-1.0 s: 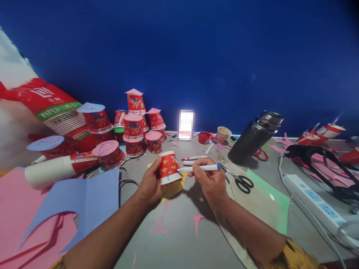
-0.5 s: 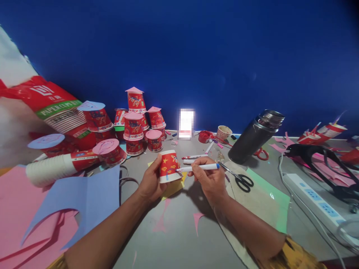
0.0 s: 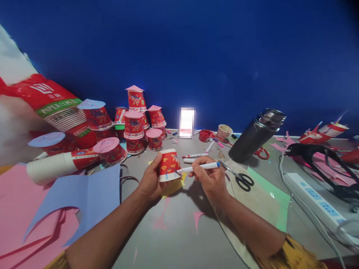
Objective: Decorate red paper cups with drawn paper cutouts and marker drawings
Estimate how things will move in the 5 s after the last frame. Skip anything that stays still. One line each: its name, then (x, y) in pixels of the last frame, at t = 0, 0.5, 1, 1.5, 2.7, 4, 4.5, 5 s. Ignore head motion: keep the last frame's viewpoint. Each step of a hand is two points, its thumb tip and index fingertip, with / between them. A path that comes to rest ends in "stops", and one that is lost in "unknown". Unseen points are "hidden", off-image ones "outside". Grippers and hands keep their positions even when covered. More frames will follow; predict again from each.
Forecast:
left hand: (161, 154)/(175, 155) (163, 153)/(175, 155) (165, 153)/(177, 155) (168, 154)/(177, 157) (167, 154)/(177, 158) (171, 154)/(174, 160) stops
right hand: (192, 165)/(192, 170) (193, 165)/(193, 171) (193, 165)/(193, 170) (193, 163)/(192, 168) (192, 163)/(192, 167) (190, 167)/(190, 173) (189, 170)/(190, 177) (192, 166)/(192, 170)

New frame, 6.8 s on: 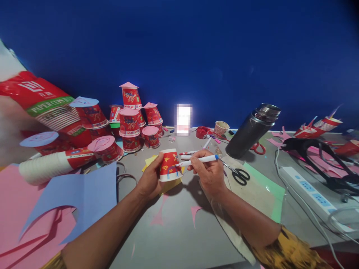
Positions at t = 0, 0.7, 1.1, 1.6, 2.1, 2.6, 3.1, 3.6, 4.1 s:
white marker with blue tip: (197, 161) (198, 161) (197, 163) (198, 165) (194, 169) (194, 170) (197, 164) (202, 156) (198, 158)
right hand: (191, 158)/(191, 162) (191, 158)/(192, 163) (191, 160)/(191, 166) (190, 161)/(192, 170) (186, 166)/(188, 172) (186, 168)/(187, 174) (188, 161)/(190, 167) (198, 153)/(198, 157) (195, 153)/(195, 157)

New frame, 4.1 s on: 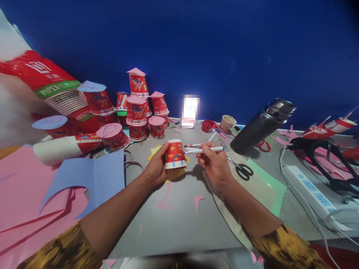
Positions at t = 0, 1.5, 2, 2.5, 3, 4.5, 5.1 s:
red paper cup with white rim: (175, 154) hidden hidden hidden (173, 152) (174, 154) (168, 150)
white marker with blue tip: (204, 150) hidden hidden hidden (209, 157) (208, 163) (191, 167)

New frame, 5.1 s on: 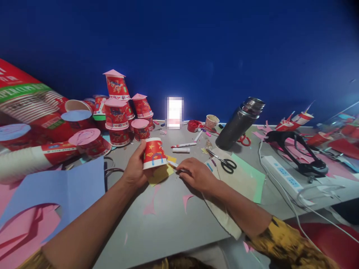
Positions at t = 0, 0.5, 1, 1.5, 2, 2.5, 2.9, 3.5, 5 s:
white marker with blue tip: (178, 167) (180, 175) stops
white marker with red tip: (184, 145) (183, 146) (190, 137) (176, 150) (183, 154) (180, 164) (179, 163) (183, 160) (184, 161)
left hand: (146, 141)/(160, 143) (144, 139)/(159, 142) (143, 138)/(157, 141) (145, 137)/(158, 142) (146, 137)/(159, 143) (150, 139)/(161, 146) (150, 140)/(162, 146) (150, 139)/(163, 145) (153, 141)/(167, 147)
right hand: (181, 175)/(176, 174) (187, 143)/(186, 145) (188, 139)/(187, 138) (185, 152)/(184, 148) (185, 151)/(189, 150) (176, 165)/(175, 164) (178, 163)/(176, 165) (181, 160)/(180, 162) (181, 159)/(180, 165)

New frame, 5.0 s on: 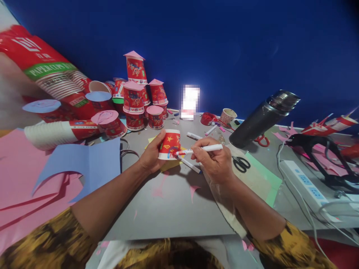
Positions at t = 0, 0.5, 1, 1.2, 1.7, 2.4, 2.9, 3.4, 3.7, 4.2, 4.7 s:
white marker with red tip: (199, 149) (197, 153) (198, 153) (202, 150) (203, 149) (206, 145) (203, 147) (198, 150) (197, 151) (198, 149) (199, 152)
right hand: (193, 149)/(192, 154) (192, 150)/(191, 157) (193, 149)/(193, 157) (195, 147)/(195, 154) (198, 147)/(197, 154) (200, 144)/(199, 146) (198, 145)/(197, 148) (194, 150)/(193, 152) (193, 151)/(192, 153) stops

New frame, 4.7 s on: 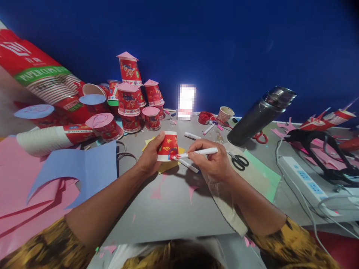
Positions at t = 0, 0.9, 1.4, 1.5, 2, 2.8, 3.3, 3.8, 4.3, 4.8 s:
red paper cup with white rim: (168, 146) (166, 145) (163, 144) (163, 144) (162, 143) (162, 144) (162, 145) (163, 144) (164, 143) (166, 144)
white marker with red tip: (195, 153) (200, 138) (202, 132) (203, 130) (221, 107) (212, 105) (210, 107) (215, 102) (200, 140) (193, 154)
left hand: (164, 130)/(173, 139) (158, 131)/(174, 136) (158, 133)/(169, 135) (157, 132)/(169, 134) (156, 131)/(168, 133) (158, 132)/(169, 134) (158, 133)/(168, 135) (159, 133)/(168, 134) (159, 129)/(171, 134) (161, 131)/(171, 137)
right hand: (190, 153)/(190, 156) (199, 136)/(199, 138) (202, 128)/(200, 131) (204, 126)/(201, 130) (217, 105)/(217, 108) (208, 103)/(208, 105) (206, 103)/(207, 103) (214, 93)/(215, 102) (197, 137)/(197, 140) (186, 155)/(186, 156)

